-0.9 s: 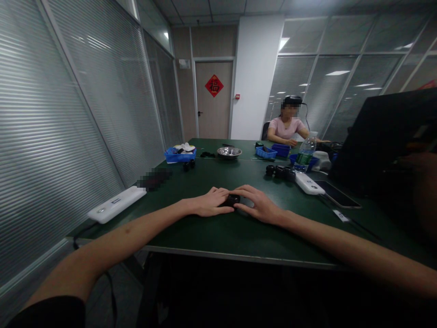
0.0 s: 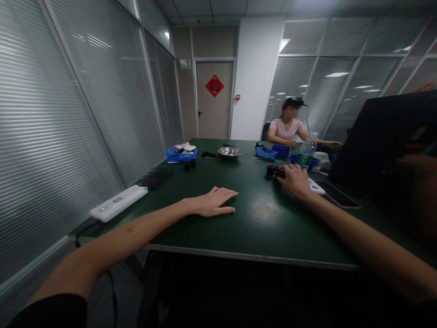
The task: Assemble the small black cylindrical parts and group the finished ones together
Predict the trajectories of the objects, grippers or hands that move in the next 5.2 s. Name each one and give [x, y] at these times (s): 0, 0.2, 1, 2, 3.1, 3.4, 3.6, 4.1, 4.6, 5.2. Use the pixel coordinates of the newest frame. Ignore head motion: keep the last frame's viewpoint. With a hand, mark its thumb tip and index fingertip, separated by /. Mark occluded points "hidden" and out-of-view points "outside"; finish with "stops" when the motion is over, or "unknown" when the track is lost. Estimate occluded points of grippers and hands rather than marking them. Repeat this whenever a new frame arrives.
small black cylindrical part: [187, 167] [187, 167] hidden hidden [232, 199] stops
left hand: [235, 210]/[241, 194] [235, 210]/[241, 195] [202, 171]/[202, 166] [190, 169]/[188, 167] [238, 211]/[234, 207] [239, 211]/[239, 199] [239, 214]/[236, 199] [238, 212]/[236, 205] stops
right hand: [279, 176]/[281, 168] [279, 175]/[282, 168] [267, 179]/[264, 169] [260, 184]/[256, 179] [239, 206]/[238, 199] [241, 204]/[240, 199] [242, 205]/[239, 198] [241, 204]/[238, 199] [242, 206]/[237, 198] [241, 208]/[237, 198]

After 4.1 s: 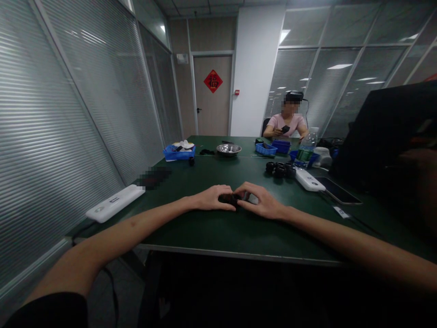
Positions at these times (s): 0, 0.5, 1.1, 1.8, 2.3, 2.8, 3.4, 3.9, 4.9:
left hand: [236, 211]/[234, 203] [236, 211]/[235, 203] [235, 211]/[234, 203] [235, 211]/[232, 204] [233, 210]/[241, 196] [234, 210]/[239, 198] [233, 209]/[236, 201] [233, 209]/[235, 200] [233, 208]/[230, 201]

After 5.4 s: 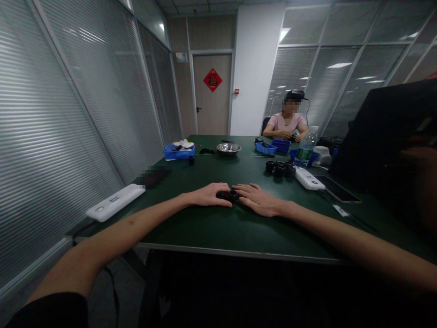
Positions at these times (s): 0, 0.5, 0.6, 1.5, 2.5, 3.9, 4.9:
small black cylindrical part: [229, 196] [229, 196] [229, 196] [228, 191] [224, 189] stops
left hand: [232, 207]/[230, 200] [232, 207]/[231, 199] [232, 207]/[231, 200] [229, 200]/[229, 194] [225, 196]/[226, 192] [226, 197]/[223, 194] [226, 197]/[228, 191]
right hand: [239, 199]/[230, 192] [240, 199]/[230, 194] [240, 198]/[231, 195] [231, 179]/[228, 187] [226, 194]/[224, 186] [225, 192]/[227, 184] [226, 194]/[223, 186]

